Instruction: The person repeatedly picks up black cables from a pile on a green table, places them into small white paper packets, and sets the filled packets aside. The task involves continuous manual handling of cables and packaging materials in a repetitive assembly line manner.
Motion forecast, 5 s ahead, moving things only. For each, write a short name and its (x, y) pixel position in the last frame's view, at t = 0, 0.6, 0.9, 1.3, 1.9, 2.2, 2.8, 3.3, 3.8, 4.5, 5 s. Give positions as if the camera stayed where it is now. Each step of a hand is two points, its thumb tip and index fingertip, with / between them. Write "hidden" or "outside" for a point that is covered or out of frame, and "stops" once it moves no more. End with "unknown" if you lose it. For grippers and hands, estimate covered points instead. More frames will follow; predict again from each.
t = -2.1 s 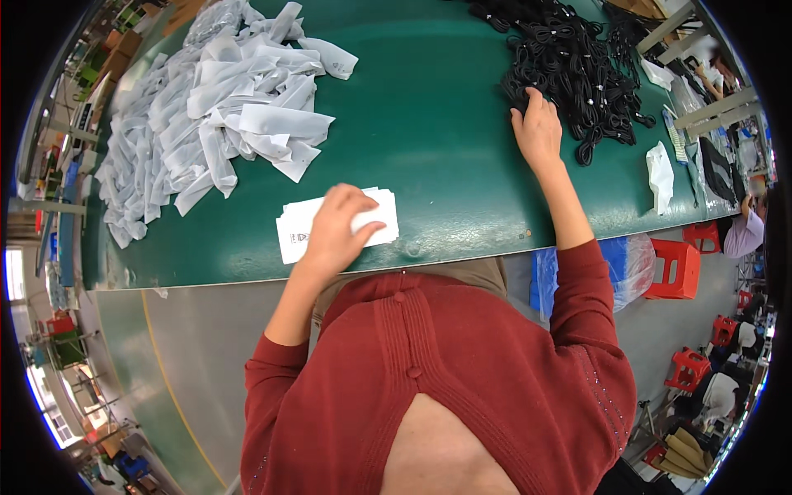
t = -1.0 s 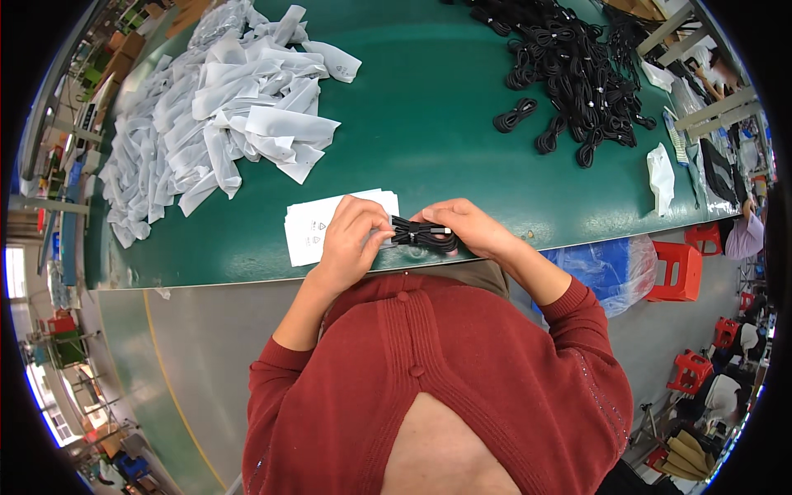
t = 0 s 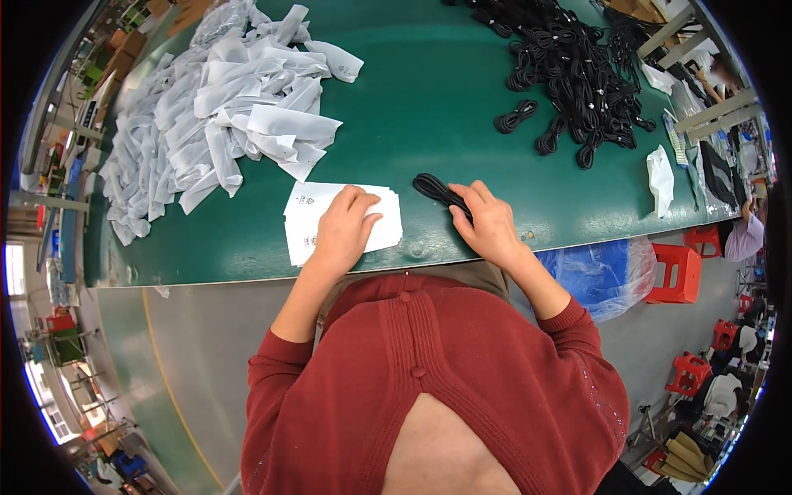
coiled black cable: (442, 194) (421, 219) (426, 221) (471, 198) (425, 219) (427, 220) (409, 194) hidden hidden hidden hidden
coiled black cable: (516, 116) (516, 116) (516, 116) (516, 116) (516, 116) (516, 116) (516, 116) (489, 131) (464, 145) (419, 232) (428, 198)
small white packet: (334, 203) (350, 209) (349, 205) (352, 203) (356, 200) (360, 199) (372, 187) (266, 114) stops
small white packet: hidden hidden hidden hidden hidden hidden hidden (343, 226) (338, 229) (352, 245) (335, 227)
left hand: (374, 211)/(373, 202) (378, 207)/(375, 206) (388, 213)/(384, 212) (382, 213)/(377, 212) (387, 204)/(383, 204) (392, 210)/(388, 208) (382, 181)/(375, 178) (231, 95)/(230, 85) (381, 226)/(379, 223) (385, 225)/(380, 222) (369, 223)/(367, 217)
right hand: (454, 208)/(453, 189) (436, 229)/(437, 215) (432, 230)/(431, 218) (463, 205)/(474, 185) (435, 230)/(438, 215) (429, 224)/(434, 211) (405, 198)/(414, 176) (475, 100)/(484, 79) (481, 154)/(483, 141) (421, 212)/(421, 211) (427, 210)/(432, 191)

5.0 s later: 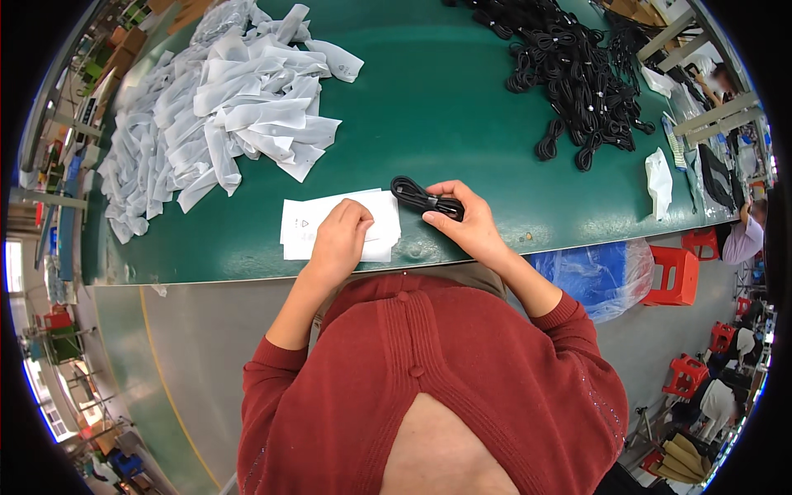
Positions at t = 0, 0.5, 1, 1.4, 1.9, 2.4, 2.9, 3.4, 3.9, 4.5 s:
coiled black cable: (427, 199) (402, 229) (397, 214) (353, 168) hidden hidden hidden hidden hidden hidden
coiled black cable: (549, 140) (549, 140) (549, 140) (549, 140) (552, 134) (425, 193) (415, 231) (385, 199) hidden hidden
coiled black cable: (585, 155) (585, 155) (585, 155) (585, 155) (585, 155) (585, 155) (585, 155) (585, 155) (583, 154) (443, 202)
small white packet: (334, 226) (338, 228) (348, 206) (350, 178) (270, 127) (270, 127) (270, 127) (270, 127) hidden hidden
small white packet: hidden hidden hidden (347, 232) (347, 232) (335, 229) (340, 229) (369, 210) (291, 121) (291, 121)
left hand: (368, 223)/(366, 217) (363, 217)/(361, 216) (369, 218)/(366, 215) (327, 161)/(326, 158) (371, 222)/(362, 196) (376, 224)/(374, 216) (379, 226)/(375, 224) (366, 189)/(363, 187) (345, 189)/(342, 174) (372, 217)/(368, 216)
right hand: (426, 211)/(431, 191) (416, 241)/(407, 221) (412, 222)/(403, 205) (406, 194)/(399, 166) (535, 146)/(549, 135) (436, 203)/(427, 177) (421, 241)/(407, 219) (415, 217)/(402, 197) (567, 159)/(583, 152) (466, 223)/(457, 201)

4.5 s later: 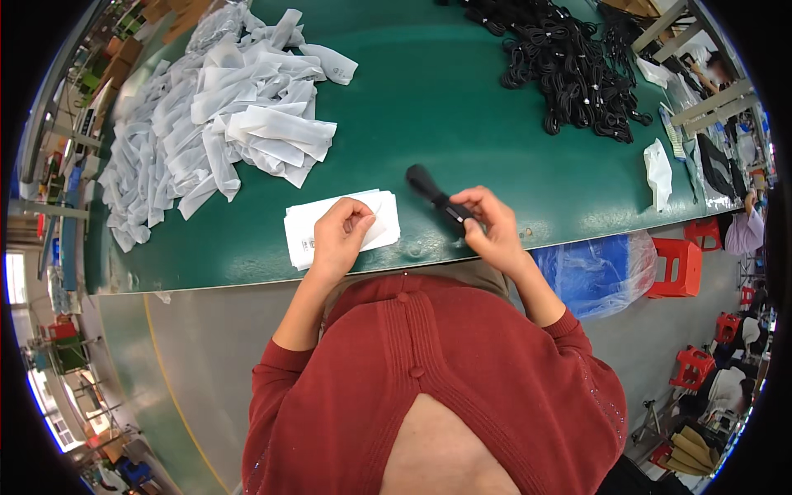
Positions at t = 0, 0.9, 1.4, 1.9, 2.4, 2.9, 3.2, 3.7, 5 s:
coiled black cable: (553, 119) (553, 119) (550, 122) (433, 206) (421, 224) (421, 224) (426, 217) (415, 231) hidden
small white packet: (344, 226) (303, 157) (286, 128) stops
small white packet: hidden (341, 227) (341, 227) (338, 229) (339, 226) (339, 227) (333, 225) (337, 226) (333, 176)
left hand: (371, 218)/(367, 217) (277, 138)/(279, 136) (384, 226)/(379, 214) (380, 222)/(378, 214) (372, 219)/(370, 218) (370, 221)/(369, 217) (373, 226)/(372, 223) (366, 222)/(363, 221) (312, 145)/(312, 148)
right hand: (465, 221)/(455, 199) (449, 160)/(447, 135) (550, 134)/(556, 124) (457, 217)/(445, 202) (446, 228)/(431, 217) (445, 227)/(432, 217) (449, 220)/(436, 209) (437, 230)/(423, 222) (384, 189)/(386, 173)

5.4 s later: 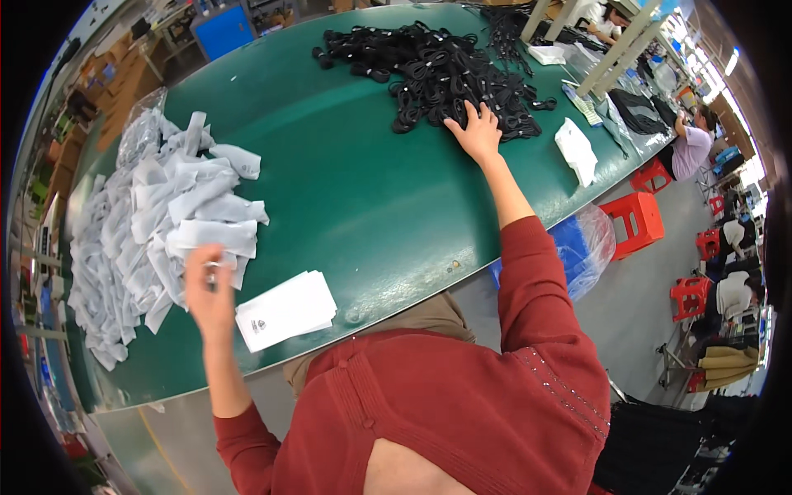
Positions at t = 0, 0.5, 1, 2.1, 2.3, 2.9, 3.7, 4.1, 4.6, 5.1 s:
coiled black cable: hidden (388, 185) (365, 222) (351, 285) (350, 281) (358, 281) (353, 258) (355, 246) (351, 270) (348, 305)
coiled black cable: hidden (385, 172) (396, 190) stops
coiled black cable: hidden (385, 179) (396, 204) stops
coiled black cable: hidden (388, 163) (393, 178) stops
left hand: (229, 266)/(217, 251) (298, 304)/(286, 292) (325, 270)/(315, 254) (339, 274)/(340, 263) (335, 271)/(337, 263) (336, 268)/(342, 265) (306, 286)/(289, 265) (324, 308)/(316, 297) (316, 301)/(311, 301) (319, 304)/(314, 304)
right hand: (447, 123)/(469, 101) (392, 198)/(397, 167) (367, 235)/(368, 213) (338, 257)/(342, 257) (349, 252)/(353, 251) (512, 264)/(514, 268) (366, 274)/(357, 249) (368, 255)/(356, 244) (359, 282)/(354, 261) (353, 306)/(349, 292)

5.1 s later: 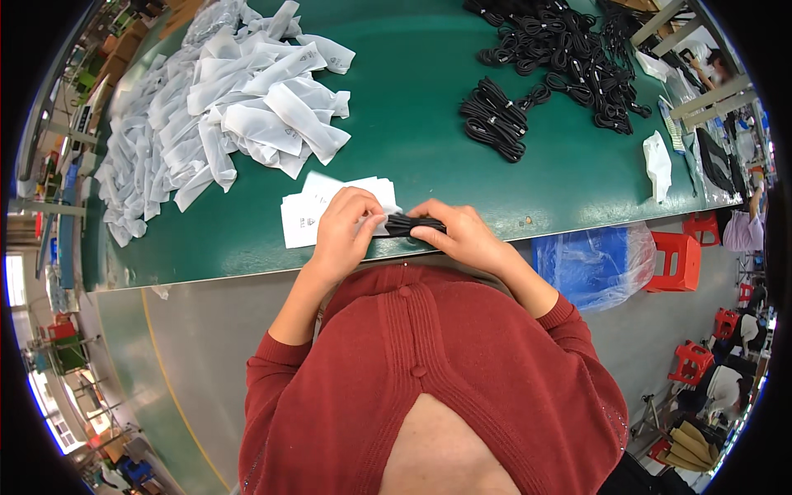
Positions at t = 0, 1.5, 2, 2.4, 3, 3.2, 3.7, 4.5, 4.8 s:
coiled black cable: (493, 129) (487, 121) (427, 189) (420, 220) (400, 209) (350, 170) hidden hidden hidden
coiled black cable: (493, 140) (493, 140) (493, 140) (493, 140) (493, 140) (493, 140) (472, 151) (425, 214) (403, 203)
small white packet: (343, 202) (263, 127) (263, 127) (263, 127) (263, 127) (263, 127) hidden hidden hidden
small white packet: hidden (335, 214) (336, 215) (339, 216) (362, 205) (351, 167) (277, 155) stops
small white packet: hidden hidden hidden hidden hidden (355, 218) (355, 218) (350, 219) (365, 204)
left hand: (379, 216)/(374, 213) (379, 214)/(373, 201) (380, 214)/(375, 209) (375, 211)/(371, 208) (373, 199)/(368, 195) (331, 153)/(337, 151) (384, 224)/(380, 206) (386, 215)/(384, 214) (372, 194)/(367, 191)
right hand: (416, 228)/(415, 213) (494, 126)/(504, 118) (440, 201)/(447, 187) (431, 228)/(434, 211) (396, 219)/(404, 199) (395, 199)/(404, 175) (479, 165)/(483, 152) (417, 214)/(410, 204) (403, 209)/(394, 190)

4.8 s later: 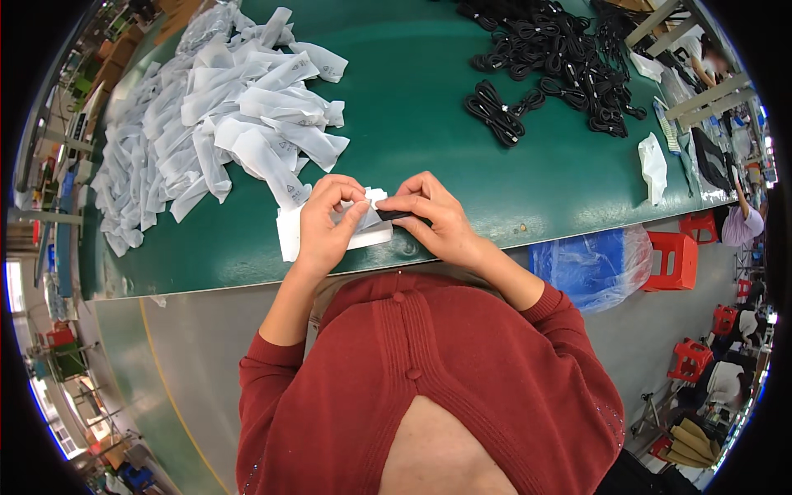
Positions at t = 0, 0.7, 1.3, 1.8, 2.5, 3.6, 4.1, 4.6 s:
coiled black cable: (491, 120) (491, 120) (478, 126) (422, 199) (417, 231) hidden hidden hidden
coiled black cable: (500, 106) (500, 106) (500, 106) (500, 106) (500, 106) (508, 128) (420, 207) (424, 204)
small white packet: (359, 215) (358, 206) (271, 89) stops
small white packet: hidden hidden (329, 228) (331, 227) (347, 222) (237, 121) (230, 135) (230, 135)
left hand: (365, 205)/(360, 202) (353, 172)/(362, 172) (373, 225)/(370, 211) (380, 221)/(374, 220) (381, 230)/(378, 227) (263, 141)/(261, 126) (371, 222)/(367, 219) (373, 223)/(370, 220)
right hand: (397, 220)/(388, 201) (385, 203)/(385, 194) (491, 142)/(502, 131) (448, 200)/(436, 194) (422, 215)/(411, 223) (491, 156)/(504, 137) (450, 211)/(436, 199) (451, 211)/(441, 198)

